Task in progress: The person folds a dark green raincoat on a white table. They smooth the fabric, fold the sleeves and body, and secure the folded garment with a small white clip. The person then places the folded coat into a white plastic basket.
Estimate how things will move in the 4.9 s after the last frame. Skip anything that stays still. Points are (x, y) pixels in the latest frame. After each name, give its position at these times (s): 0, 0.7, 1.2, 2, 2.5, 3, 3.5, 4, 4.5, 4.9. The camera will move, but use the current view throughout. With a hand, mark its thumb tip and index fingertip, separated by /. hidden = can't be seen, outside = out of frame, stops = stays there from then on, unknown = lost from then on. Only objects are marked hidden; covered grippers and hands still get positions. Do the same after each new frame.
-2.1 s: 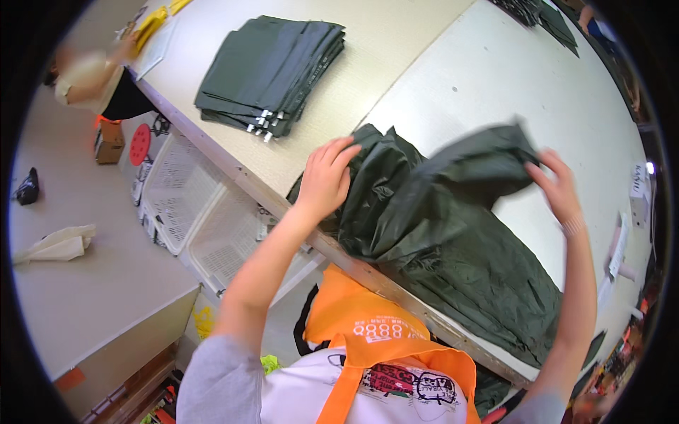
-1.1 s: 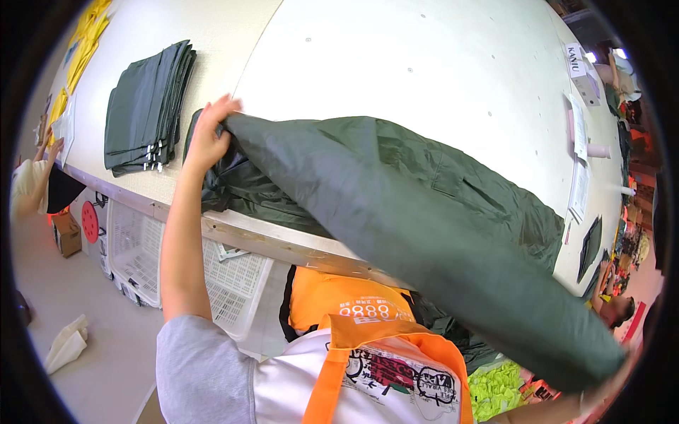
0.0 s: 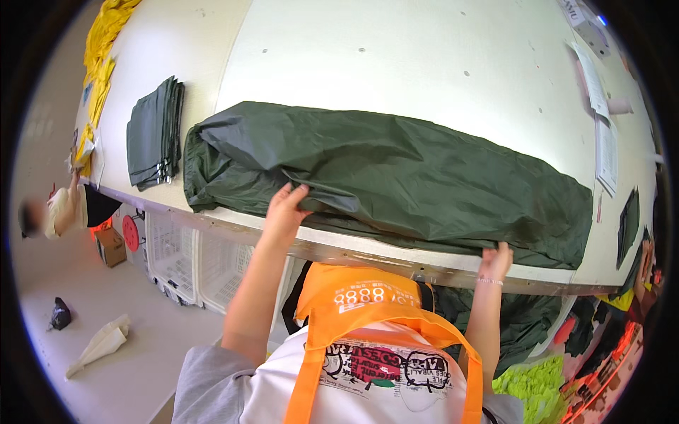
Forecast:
dark green raincoat: (393, 180) (345, 189) (368, 182) (456, 192) (421, 186) (339, 196) (307, 167) (315, 176) (319, 186) (318, 179)
left hand: (306, 186)/(310, 178) (238, 143)/(218, 125) (251, 140)/(229, 118) (345, 175)/(333, 128) (465, 213)/(459, 174) (432, 179)/(430, 163) (425, 179)/(427, 165) (398, 230)/(405, 219) (401, 253)/(409, 260) (356, 248)/(351, 248)
right hand: (501, 235)/(505, 237) (587, 220)/(588, 216) (545, 225)/(555, 217) (517, 214)/(539, 202) (563, 230)/(555, 223) (306, 166)/(304, 132) (332, 108)/(324, 94) (439, 151)/(454, 151) (440, 157)/(446, 154) (423, 144)/(422, 129)

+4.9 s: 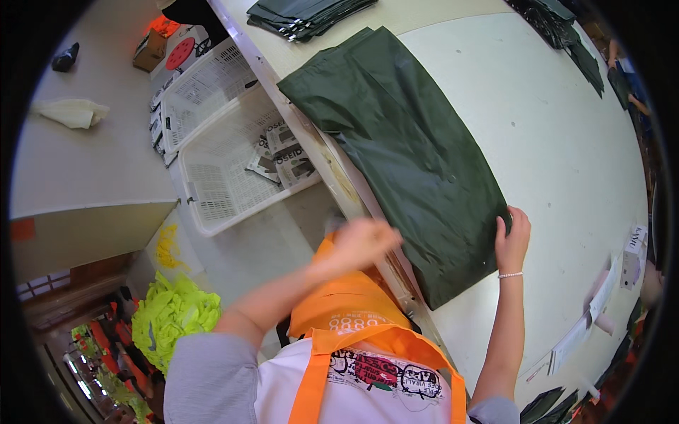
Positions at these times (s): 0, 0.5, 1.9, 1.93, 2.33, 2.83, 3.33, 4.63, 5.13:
dark green raincoat: (408, 164) (393, 127) (369, 102) (369, 101) (372, 104) (358, 84) (371, 101) (374, 103) (362, 101)
left hand: (397, 239)/(387, 236) (365, 62)/(354, 62) (313, 84)/(308, 83) (314, 83)/(309, 82) (310, 87)/(309, 84) (310, 78)/(313, 76) (316, 95)/(297, 77) (311, 93)/(315, 94) (301, 80)/(297, 80)
right hand: (500, 218)/(508, 209) (386, 123)/(393, 117) (383, 57)/(389, 61) (382, 55)/(387, 59) (385, 57)/(390, 64) (373, 45)/(373, 48) (390, 55)/(394, 43) (395, 48)/(396, 55) (372, 46)/(380, 54)

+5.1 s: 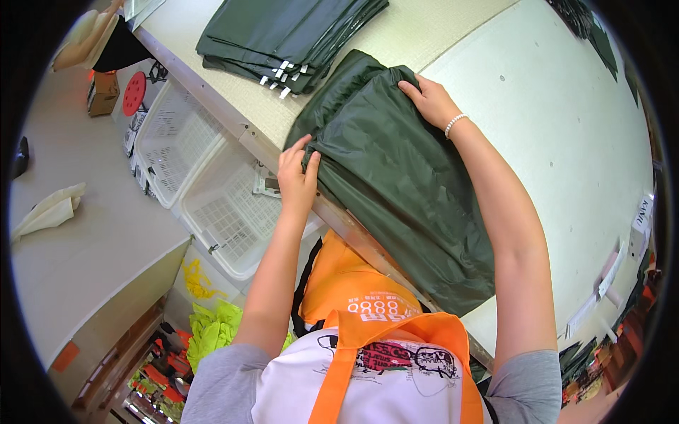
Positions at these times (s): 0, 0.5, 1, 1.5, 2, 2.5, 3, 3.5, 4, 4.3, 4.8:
dark green raincoat: (403, 175) (423, 215) (429, 217) (421, 205) (423, 201) (427, 199) (431, 194) (433, 206) (438, 215) (435, 221) (450, 217)
left hand: (320, 156)/(312, 152) (355, 221)/(349, 196) (354, 215)/(354, 210) (347, 191)/(331, 163) (348, 184)/(335, 183) (366, 172)/(361, 143) (369, 168)/(364, 132) (428, 155)/(432, 117) (415, 167)/(419, 135) (419, 160)/(428, 123) (422, 143)/(437, 113)
right hand: (401, 85)/(406, 87) (438, 138)/(451, 129) (375, 191)/(392, 175) (356, 157)/(368, 143) (368, 140)/(391, 131) (373, 125)/(389, 117) (447, 109)/(450, 121) (420, 96)/(425, 91) (385, 97)/(407, 84) (442, 134)/(461, 109) (473, 255)/(497, 232)

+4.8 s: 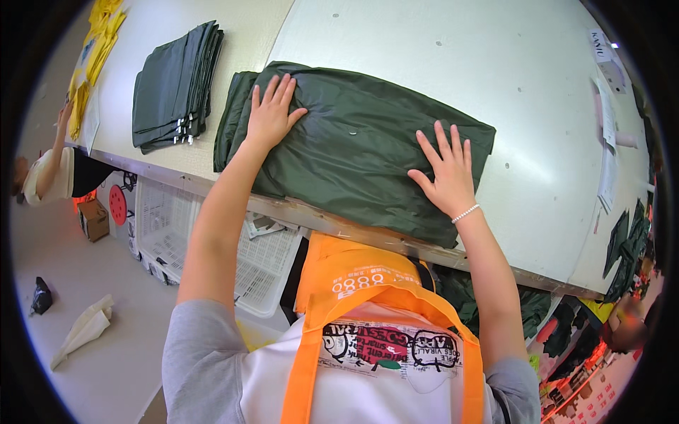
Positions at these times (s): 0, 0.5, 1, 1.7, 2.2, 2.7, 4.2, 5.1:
dark green raincoat: (361, 148) (355, 147) (379, 172) (392, 163) (393, 160) (402, 127) (402, 165) (359, 156)
left hand: (303, 108)/(295, 79) (390, 157)/(379, 123) (386, 168)/(412, 165) (388, 175)/(402, 182) (329, 168)/(299, 153) (336, 85)/(334, 82) (363, 159)/(348, 148) (290, 223)/(263, 214)
right hand: (411, 170)/(419, 134) (465, 186)/(487, 165) (374, 129)/(391, 123) (437, 168)/(458, 168) (452, 135)/(464, 126) (460, 67)/(450, 72) (447, 173)/(468, 163) (571, 232)/(577, 232)

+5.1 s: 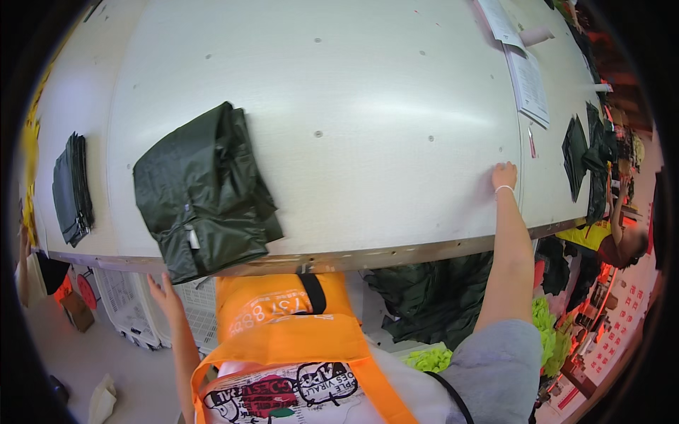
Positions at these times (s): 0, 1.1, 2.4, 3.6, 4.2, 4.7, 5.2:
dark green raincoat: (205, 193) (216, 174) (225, 167) (231, 172) (247, 190) (219, 157) (201, 149)
small thread snips: (532, 142) (210, 191) (135, 255) (386, 158) stops
left hand: (163, 276)/(147, 275) (176, 246)/(184, 235) (182, 237)/(188, 222) (155, 213)/(165, 215) (194, 255)/(188, 250) (185, 237)/(169, 231) (172, 245)/(167, 220)
right hand: (496, 163)/(506, 160) (239, 164)/(247, 155) (181, 210)/(175, 205) (271, 151)/(302, 127) (238, 231)/(280, 184) (190, 232)/(173, 185) (155, 219)/(154, 168)

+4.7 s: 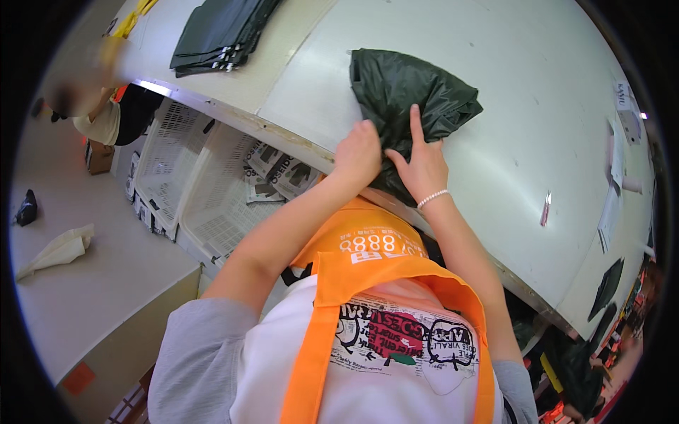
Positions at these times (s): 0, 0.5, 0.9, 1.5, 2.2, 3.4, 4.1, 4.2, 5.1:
dark green raincoat: (408, 114) (378, 78) (369, 86) (494, 170) (384, 176) (441, 169) (439, 188) (446, 162) (430, 145)
dark green storage pouch with lettering: (215, 28) (215, 28) (225, 25) (380, 84) (402, 89) (421, 100) (463, 93) (485, 96) (454, 84)
left hand: (376, 153)/(366, 136) (380, 150)/(381, 127) (265, 20)/(248, 9) (407, 150)/(409, 128) (390, 119)/(392, 116) (412, 194)/(399, 188) (443, 167)/(461, 157) (405, 139)/(429, 100) (411, 164)/(419, 153)
right hand: (396, 154)/(422, 109) (359, 115)/(389, 78) (356, 135)/(372, 86) (483, 197)/(496, 184) (411, 217)/(405, 183) (443, 159)/(443, 151) (444, 125)/(445, 120) (477, 121)/(483, 115) (457, 122)/(458, 121)

